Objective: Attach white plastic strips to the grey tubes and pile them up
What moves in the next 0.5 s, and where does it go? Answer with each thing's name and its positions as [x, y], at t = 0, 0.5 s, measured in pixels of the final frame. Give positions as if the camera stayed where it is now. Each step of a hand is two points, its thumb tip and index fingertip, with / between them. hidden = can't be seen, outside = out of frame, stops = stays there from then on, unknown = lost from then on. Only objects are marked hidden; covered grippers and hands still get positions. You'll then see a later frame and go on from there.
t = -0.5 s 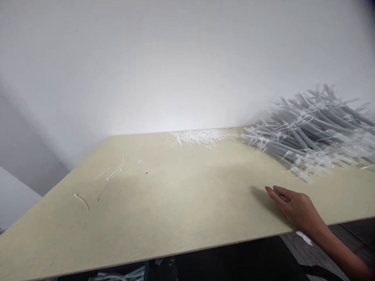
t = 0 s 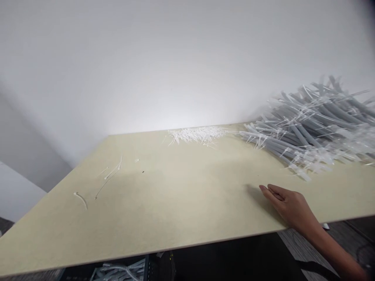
right hand: [261, 188]/[276, 201] [251, 182]/[270, 190]

